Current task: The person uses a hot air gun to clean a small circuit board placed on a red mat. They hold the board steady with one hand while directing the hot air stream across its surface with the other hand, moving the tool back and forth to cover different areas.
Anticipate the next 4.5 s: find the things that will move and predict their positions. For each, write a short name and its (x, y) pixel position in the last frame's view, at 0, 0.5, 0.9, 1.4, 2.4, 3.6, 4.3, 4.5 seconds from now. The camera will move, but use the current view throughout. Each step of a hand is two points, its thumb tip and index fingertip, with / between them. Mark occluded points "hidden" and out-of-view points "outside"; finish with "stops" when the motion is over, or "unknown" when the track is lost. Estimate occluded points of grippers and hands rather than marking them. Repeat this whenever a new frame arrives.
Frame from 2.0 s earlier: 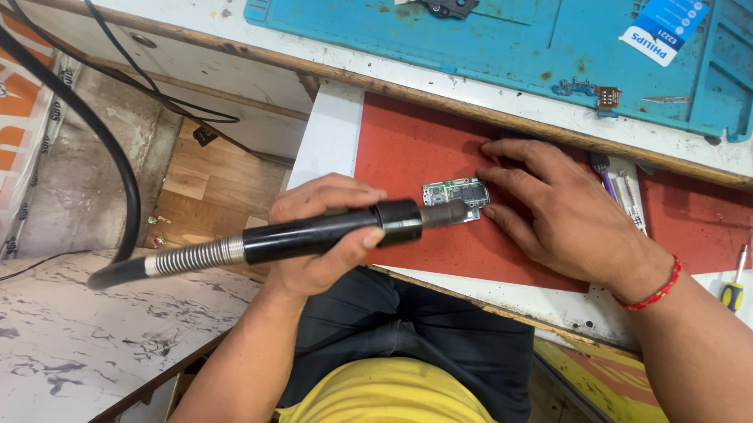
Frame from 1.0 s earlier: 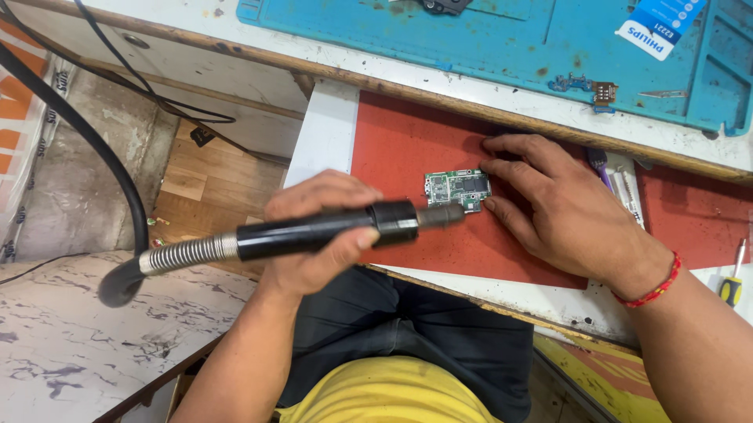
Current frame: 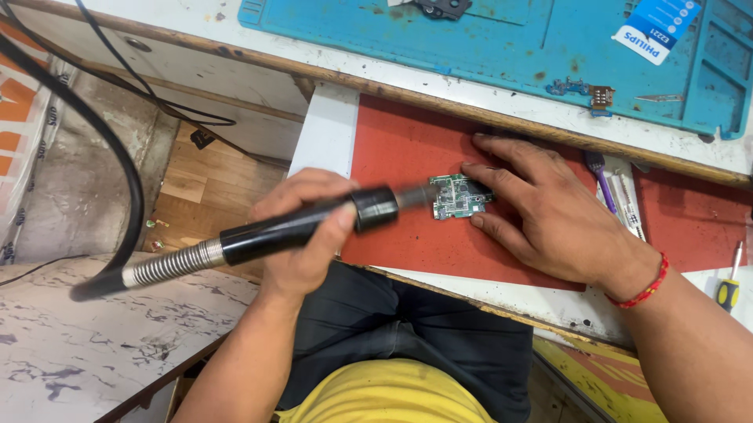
black hot air gun: (294, 230) (285, 218) (296, 236) (298, 239) (279, 227) (297, 221) (314, 238) (313, 237)
small green circuit board: (461, 196) (461, 191) (461, 194) (462, 192) (457, 191) (447, 202) stops
left hand: (350, 211)/(346, 194) (336, 188)/(333, 172) (351, 219)/(346, 199) (353, 221)/(348, 203) (330, 201)/(328, 187) (353, 202)/(347, 186) (374, 238)/(369, 207) (365, 222)/(361, 197)
right hand: (479, 223)/(468, 165) (482, 217)/(471, 161) (483, 217)/(472, 163) (483, 216)/(471, 162) (494, 204)/(473, 161) (483, 210)/(471, 170) stops

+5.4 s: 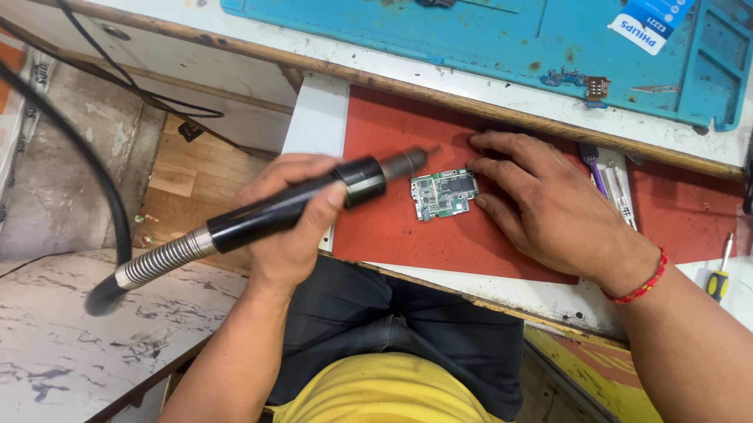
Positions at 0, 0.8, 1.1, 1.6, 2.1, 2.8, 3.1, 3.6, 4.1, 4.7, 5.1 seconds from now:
black hot air gun: (282, 210) (302, 229) (298, 230) (295, 225) (286, 218) (280, 221) (282, 224) (292, 237) (281, 231) (284, 229) (276, 215)
small green circuit board: (444, 194) (442, 192) (443, 192) (444, 192) (442, 193) (454, 185) (456, 189) (458, 185) stops
left hand: (339, 191)/(331, 170) (366, 228)/(365, 201) (360, 225)/(359, 198) (356, 215)/(348, 190) (347, 199)/(338, 177) (341, 202)/(335, 182) (344, 208)/(340, 190) (354, 235)/(351, 205) (340, 217)/(335, 193) (346, 223)/(344, 198) (329, 189)/(324, 173)
right hand: (481, 201)/(471, 163) (481, 203)/(469, 161) (481, 203)/(469, 161) (481, 201)/(469, 161) (478, 204)/(467, 161) (478, 214)/(464, 146) (472, 216)/(462, 159) (478, 210)/(465, 155) (477, 210)/(465, 156) (478, 212)/(466, 152) (489, 204)/(475, 147)

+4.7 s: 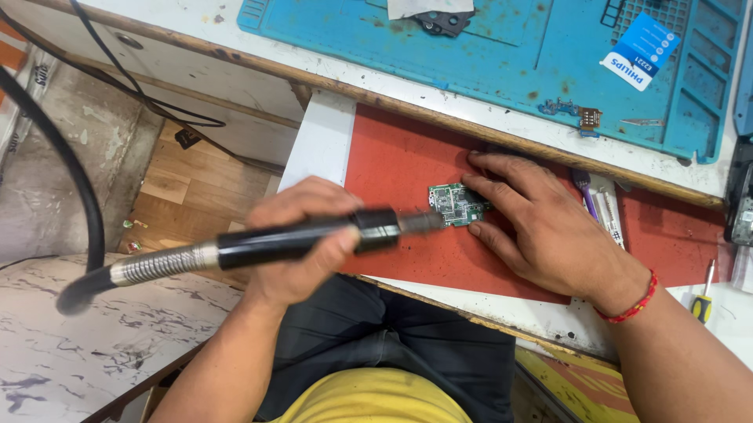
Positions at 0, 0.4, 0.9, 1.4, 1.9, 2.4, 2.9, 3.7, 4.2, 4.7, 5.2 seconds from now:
black hot air gun: (292, 242) (284, 228) (287, 237) (291, 245) (302, 245) (297, 233) (300, 250) (295, 236) (290, 259) (288, 246) (289, 238)
small green circuit board: (459, 203) (460, 204) (458, 205) (451, 208) (447, 219) (443, 219) (442, 218) (445, 225) (441, 225) (441, 225) (446, 213)
left hand: (353, 238)/(351, 214) (336, 204)/(331, 189) (343, 225)/(342, 206) (351, 242)/(352, 217) (363, 242)/(359, 213) (358, 219)/(346, 196) (362, 248)/(359, 220) (351, 227)/(347, 207) (354, 256)/(353, 229) (349, 232)/(341, 206) (350, 229)/(346, 205)
right hand: (477, 232)/(467, 175) (487, 225)/(475, 170) (492, 216)/(475, 174) (482, 221)/(473, 178) (478, 227)/(468, 187) (475, 230)/(466, 188) (474, 230)/(464, 186) (475, 232)/(466, 189) (475, 235)/(467, 192) (478, 234)/(468, 192) (480, 226)/(470, 182)

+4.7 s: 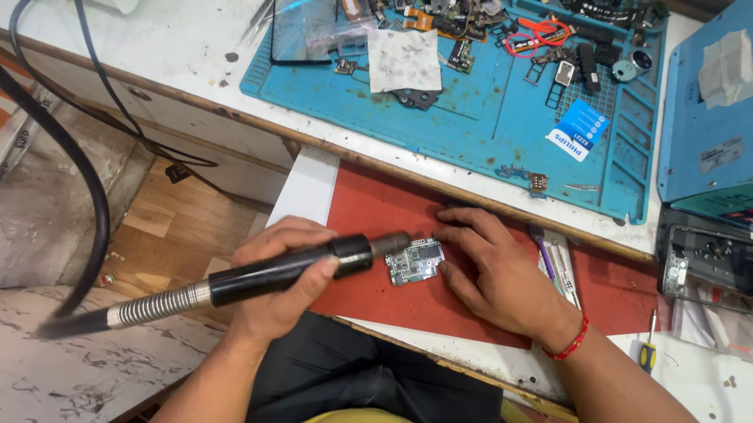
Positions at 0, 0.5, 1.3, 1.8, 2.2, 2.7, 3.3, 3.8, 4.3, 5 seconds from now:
black hot air gun: (278, 274) (280, 267) (285, 280) (273, 268) (288, 282) (282, 273) (288, 263) (288, 269) (292, 280) (293, 277)
small green circuit board: (414, 261) (419, 251) (418, 251) (420, 252) (420, 252) (418, 250) (418, 250) (416, 250) (417, 251) (423, 248)
left hand: (333, 264)/(327, 241) (333, 261)/(331, 241) (336, 263)/(332, 252) (328, 251)/(322, 240) (342, 287)/(342, 261) (335, 266)/(333, 247) (341, 259)/(338, 242) (341, 272)/(342, 249) (346, 288)/(349, 262) (343, 277)/(342, 255)

